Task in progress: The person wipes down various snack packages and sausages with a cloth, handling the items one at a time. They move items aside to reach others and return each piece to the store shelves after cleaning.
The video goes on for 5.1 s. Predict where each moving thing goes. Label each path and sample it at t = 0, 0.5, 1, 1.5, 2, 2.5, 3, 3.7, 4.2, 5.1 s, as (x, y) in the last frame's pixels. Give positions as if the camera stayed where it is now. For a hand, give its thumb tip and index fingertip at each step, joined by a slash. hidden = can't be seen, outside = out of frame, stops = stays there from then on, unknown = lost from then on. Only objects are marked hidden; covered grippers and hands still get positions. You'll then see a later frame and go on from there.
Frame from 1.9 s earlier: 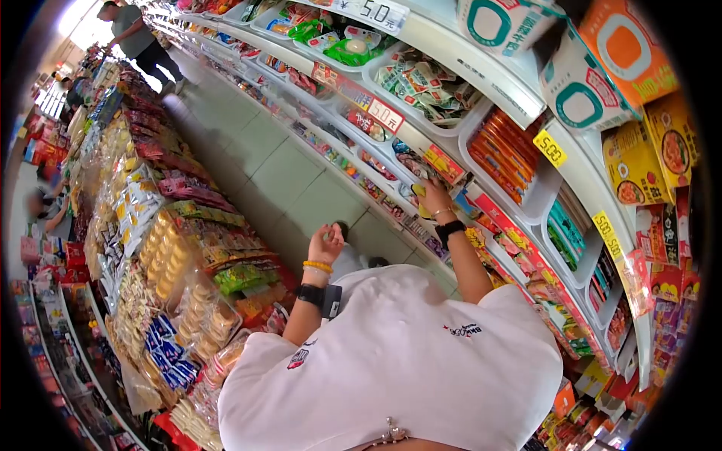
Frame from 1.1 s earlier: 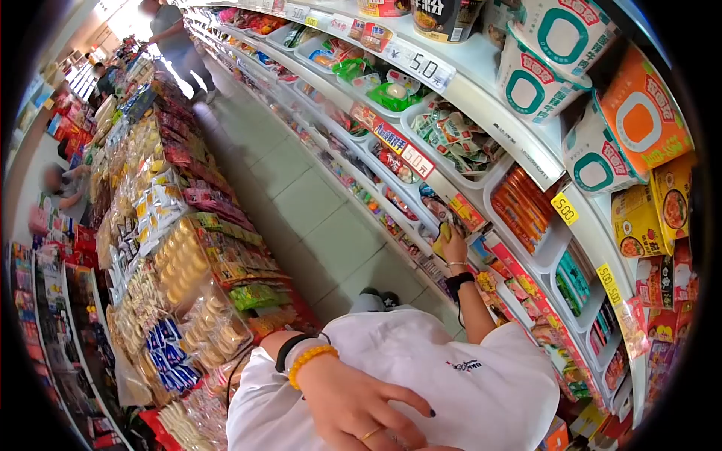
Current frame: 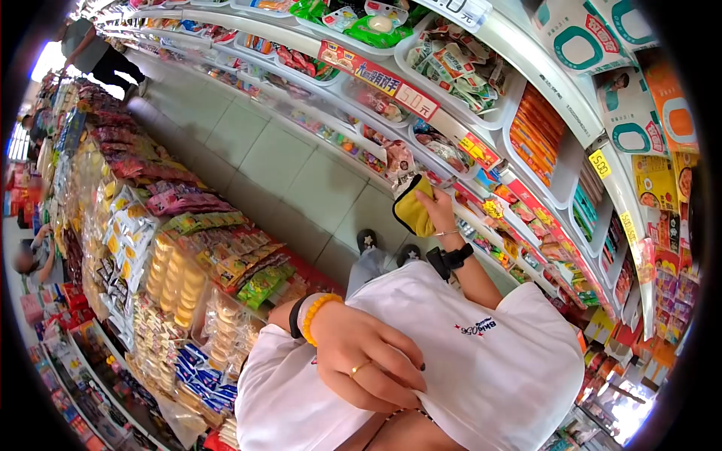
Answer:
yellow and black cloth: (413, 207) (423, 222) (447, 230) (509, 210) (396, 240) (503, 174) (405, 260) (382, 262) (434, 233) (455, 219)
pink and white snack packet: (399, 163) (412, 180) (406, 200) (404, 220) (377, 184) (394, 175) (378, 196) (347, 213) (395, 199) (427, 201)
left hand: (378, 395)/(387, 397) (412, 409)/(424, 403) (378, 257)/(338, 194) (357, 204)/(380, 162) (340, 180)/(360, 144) (339, 171)/(357, 142) (373, 188)/(386, 160) (354, 204)/(349, 163) (369, 184)/(357, 181) (415, 187)/(407, 178)
right hand: (417, 193)/(415, 190) (427, 208)/(426, 203) (447, 216)/(437, 207) (515, 200)/(504, 182) (407, 243)/(386, 239) (513, 177)/(506, 149) (407, 268)/(396, 256) (384, 263)/(365, 247) (423, 223)/(411, 208) (444, 210)/(442, 203)

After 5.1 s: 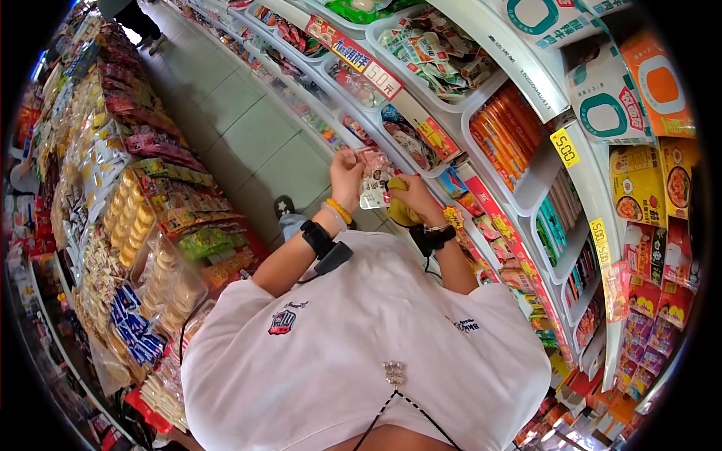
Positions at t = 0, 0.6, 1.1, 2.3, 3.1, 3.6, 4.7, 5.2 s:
yellow and black cloth: (400, 205) (435, 162) (422, 160) (461, 231) (465, 240) (470, 237) (510, 221) (509, 249)
left hand: (363, 161)/(357, 150) (323, 163)/(311, 150) (306, 168)/(295, 160) (492, 163)/(504, 161) (517, 174)/(523, 156) (519, 183)/(527, 167) (519, 136)/(526, 118) (527, 142)/(535, 134)
right hand: (390, 193)/(390, 186) (424, 166)/(435, 157) (421, 157)/(431, 154) (464, 226)/(471, 221) (469, 236)/(478, 231) (473, 233)/(482, 227) (504, 219)/(529, 210) (506, 220)/(524, 215)

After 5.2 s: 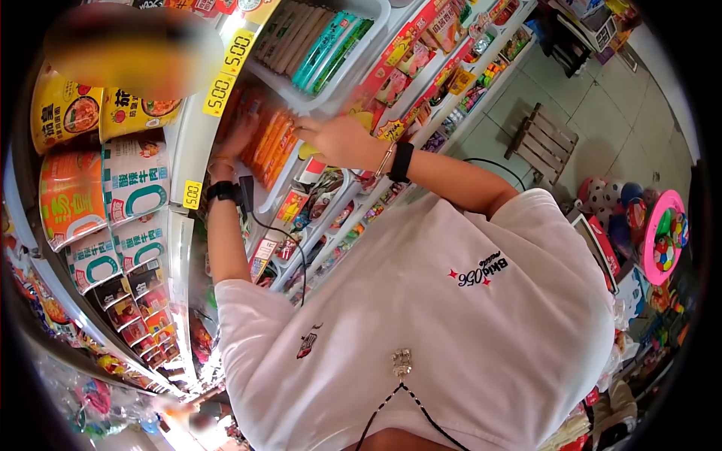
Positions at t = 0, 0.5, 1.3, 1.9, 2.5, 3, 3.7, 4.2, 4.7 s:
yellow and black cloth: (352, 124) (339, 136) (315, 161) (259, 274) (264, 307) (339, 116) (366, 175) (357, 181) (366, 178)
orange wrapped sausage: hidden hidden (242, 187) (259, 234) (282, 285) (314, 214) hidden hidden hidden
white plastic tray of orange sausages: (269, 147) (269, 147) (269, 147) (269, 147) (269, 147) (269, 147) (269, 147) (267, 156) (266, 167)
left hand: (259, 118)/(252, 104) (257, 128)/(244, 108) (249, 212)/(241, 194) (287, 291)/(268, 278) (287, 314)/(323, 325) (313, 241)/(297, 241) (276, 193)/(272, 189) (266, 196)/(261, 190) (265, 208)/(258, 200)
right hand: (313, 154)/(299, 135) (315, 154)/(297, 134) (316, 136)/(309, 114) (257, 287)/(234, 235) (263, 329)/(254, 287) (325, 87)/(317, 72) (347, 158)/(347, 114) (338, 169)/(336, 129) (348, 168)/(348, 133)

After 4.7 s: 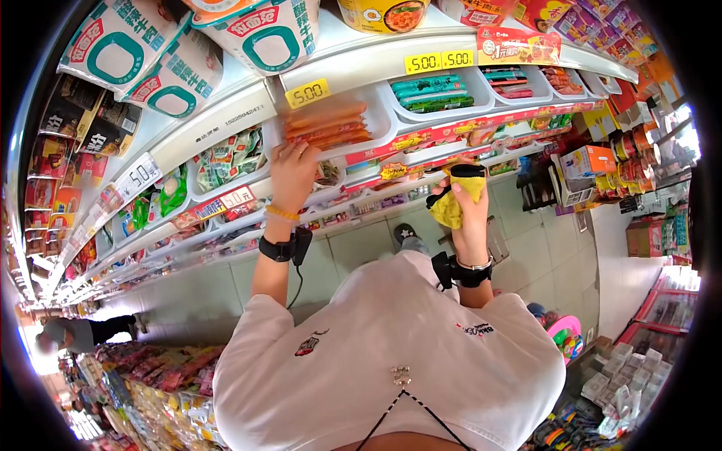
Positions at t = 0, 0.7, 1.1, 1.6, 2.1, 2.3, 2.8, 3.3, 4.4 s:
yellow and black cloth: (455, 197) (434, 205) (438, 194) (460, 140) (455, 103) (437, 124) (440, 145) (478, 107) (508, 118)
orange wrapped sausage: hidden (330, 145) (330, 145) (353, 140) (433, 116) (420, 129) (425, 164) (334, 119) hidden
white plastic tray of orange sausages: (328, 127) (332, 143) stops
left hand: (311, 160)/(314, 149) (321, 198)/(324, 187) (309, 163)/(310, 139) (333, 158)/(315, 155) (425, 149)/(446, 157) (407, 168)/(438, 173) (439, 198)/(421, 199) (324, 140)/(310, 137) unknown
right hand: (454, 184)/(459, 163) (429, 196)/(437, 169) (432, 186)/(439, 156) (468, 126)/(448, 102) (470, 84)/(406, 73) (434, 154)/(388, 109) (430, 129)/(410, 111) (483, 89)/(474, 76) (509, 103)/(504, 88)

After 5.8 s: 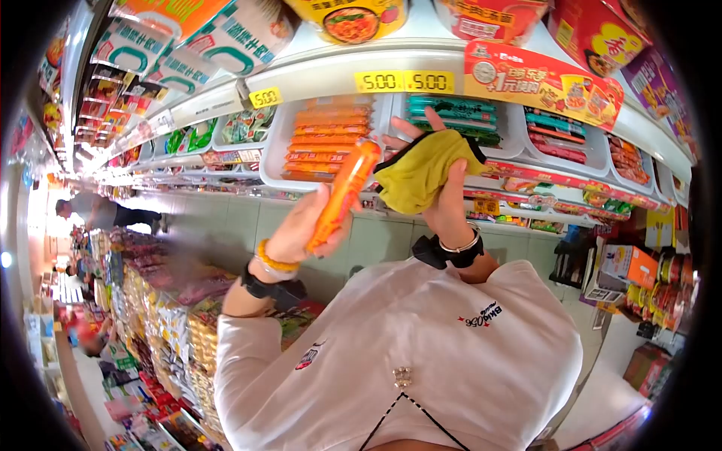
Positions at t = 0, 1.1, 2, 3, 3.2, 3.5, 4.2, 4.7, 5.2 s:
yellow and black cloth: (423, 170) (402, 171) (388, 194) (504, 178) (502, 178) (502, 177) (568, 240) (407, 175) (338, 136)
orange wrapped sausage: (343, 195) (375, 194) (321, 169) stops
left hand: (322, 182)/(352, 212) (379, 222)/(358, 191) (307, 195)/(266, 162) (324, 107)/(326, 91) (320, 102)/(326, 90) (318, 102)/(324, 83) (210, 374)/(220, 379) (207, 385)/(212, 383) (199, 382)/(201, 383)
right hand: (468, 159)/(427, 111) (359, 184)/(366, 159) (379, 195)/(380, 163) (490, 177)/(513, 153) (481, 181)/(512, 153) (490, 171)/(513, 150) (565, 261)/(574, 229) (416, 179)/(383, 134) (559, 382)/(566, 370)

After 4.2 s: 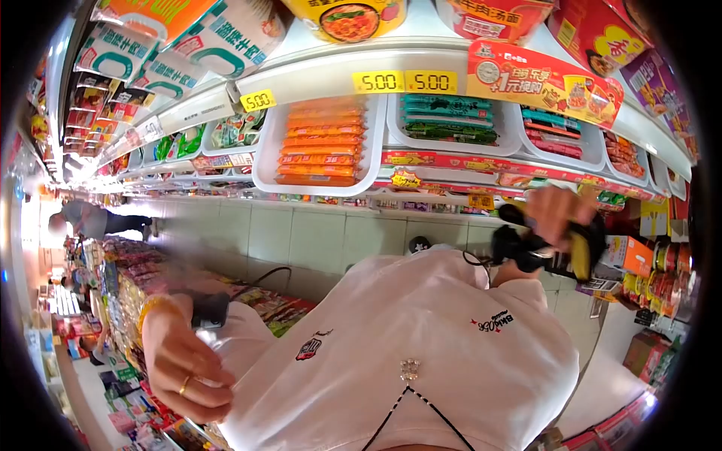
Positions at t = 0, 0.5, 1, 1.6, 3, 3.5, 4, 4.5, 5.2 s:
yellow and black cloth: (570, 239) (404, 175) (333, 138) (333, 138) (333, 138) (335, 125) (413, 127) (425, 144) (406, 152)
left hand: (220, 395)/(230, 399) (215, 403)/(220, 400) (206, 399)/(208, 400) (238, 334)/(251, 339) (264, 238)/(267, 234) (298, 179)/(302, 163) (311, 177)/(317, 156) (339, 159)/(354, 151) (345, 174)/(344, 168)
right hand: (569, 263)/(579, 231) (416, 181)/(383, 136) (566, 379)/(573, 368) (474, 287)/(459, 289) (348, 171)/(334, 156) (354, 126)/(353, 105) (427, 127)/(429, 113) (440, 147)/(438, 135) (419, 155)/(419, 140)

